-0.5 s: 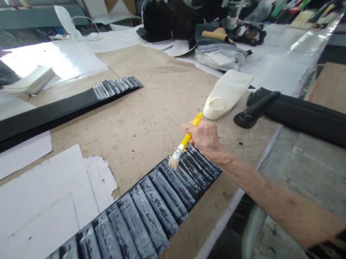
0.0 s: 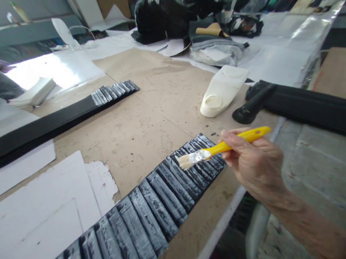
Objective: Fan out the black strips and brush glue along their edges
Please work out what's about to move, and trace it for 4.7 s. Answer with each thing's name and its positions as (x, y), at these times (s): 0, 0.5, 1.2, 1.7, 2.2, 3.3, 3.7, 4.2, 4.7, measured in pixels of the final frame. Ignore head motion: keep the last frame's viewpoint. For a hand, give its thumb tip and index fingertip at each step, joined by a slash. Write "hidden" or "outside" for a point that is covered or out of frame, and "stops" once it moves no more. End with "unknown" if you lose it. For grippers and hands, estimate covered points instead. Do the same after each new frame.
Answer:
yellow-handled glue brush: (222, 147) (209, 153) (207, 167) (239, 165) (236, 180) (198, 152) (200, 139) (228, 144) (207, 150)
right hand: (223, 130)/(226, 134) (204, 143)/(204, 149) (200, 161)/(200, 163) (238, 157)/(237, 162) (230, 175)/(231, 179) (189, 139)/(196, 144) (192, 130)/(197, 134) (221, 139)/(222, 141) (198, 140)/(204, 147)

